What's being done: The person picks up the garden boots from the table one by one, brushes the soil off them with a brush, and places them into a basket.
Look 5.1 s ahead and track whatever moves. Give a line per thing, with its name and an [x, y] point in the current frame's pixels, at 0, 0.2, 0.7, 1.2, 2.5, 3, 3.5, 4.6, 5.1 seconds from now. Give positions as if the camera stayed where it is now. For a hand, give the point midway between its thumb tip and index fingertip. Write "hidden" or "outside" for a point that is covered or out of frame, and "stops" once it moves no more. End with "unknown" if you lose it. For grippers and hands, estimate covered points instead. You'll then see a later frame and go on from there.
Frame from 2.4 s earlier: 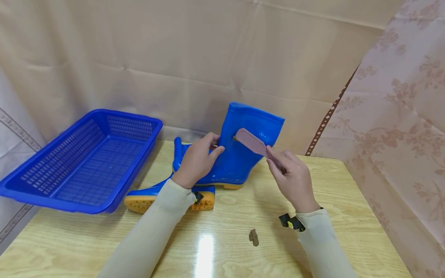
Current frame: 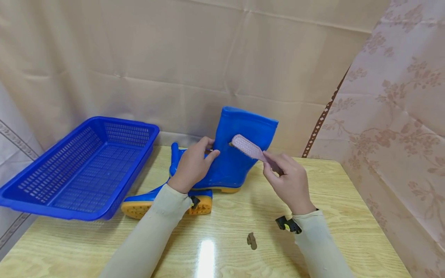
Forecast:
mauve plastic brush: [256, 152] [257, 152] [254, 151] [256, 149] [256, 156] [256, 152] [258, 153] [254, 164] [250, 171]
brown clump of soil: [232, 144] [231, 144] [232, 145] [234, 145] [233, 149] [232, 148] [237, 154] [230, 161] [229, 167]
right hand: [265, 158] [266, 158] [264, 158] [266, 155] [265, 161] [264, 159] [265, 159] [263, 169] [258, 175]

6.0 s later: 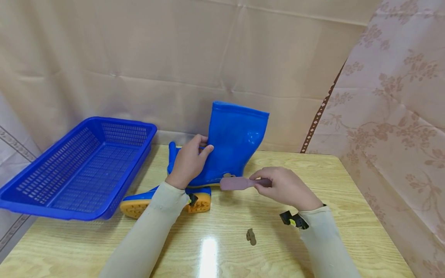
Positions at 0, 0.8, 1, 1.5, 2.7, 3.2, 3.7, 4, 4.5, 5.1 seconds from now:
mauve plastic brush: [245, 183] [247, 157] [247, 162] [253, 151] [250, 158] [246, 164] [264, 138] [265, 137] [273, 135] [278, 134]
brown clump of soil: [227, 176] [226, 198] stops
right hand: [253, 185] [256, 164] [254, 167] [260, 160] [258, 167] [256, 173] [269, 157] [270, 155] [276, 154] [281, 151]

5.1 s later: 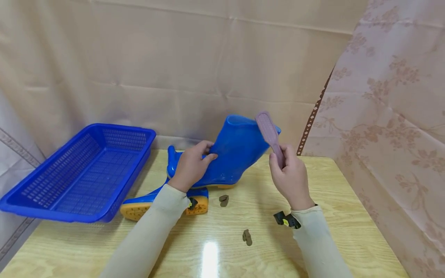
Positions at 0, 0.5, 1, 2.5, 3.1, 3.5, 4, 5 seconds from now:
blue rubber boot with yellow sole: [229, 158] [220, 143] [201, 139] [106, 122] [100, 138] [89, 141] [87, 137] [91, 140]
mauve plastic brush: [271, 137] [269, 137] [258, 150] [253, 152] [252, 153] [252, 155] [251, 155] [248, 155]
left hand: [216, 150] [207, 138] [189, 135] [91, 120] [85, 138] [75, 139] [68, 118] [189, 153]
right hand: [274, 153] [274, 155] [266, 163] [263, 166] [262, 166] [261, 167] [261, 167] [256, 168]

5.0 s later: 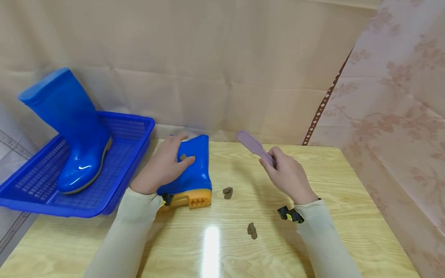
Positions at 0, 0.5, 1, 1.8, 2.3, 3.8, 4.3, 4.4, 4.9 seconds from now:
blue rubber boot with yellow sole: [186, 178] [186, 178] [186, 178] [186, 178] [186, 178] [186, 174] [203, 150] [207, 149] [212, 151]
left hand: [192, 146] [193, 149] [192, 151] [192, 154] [186, 156] [174, 158] [186, 146] [191, 147] [201, 145]

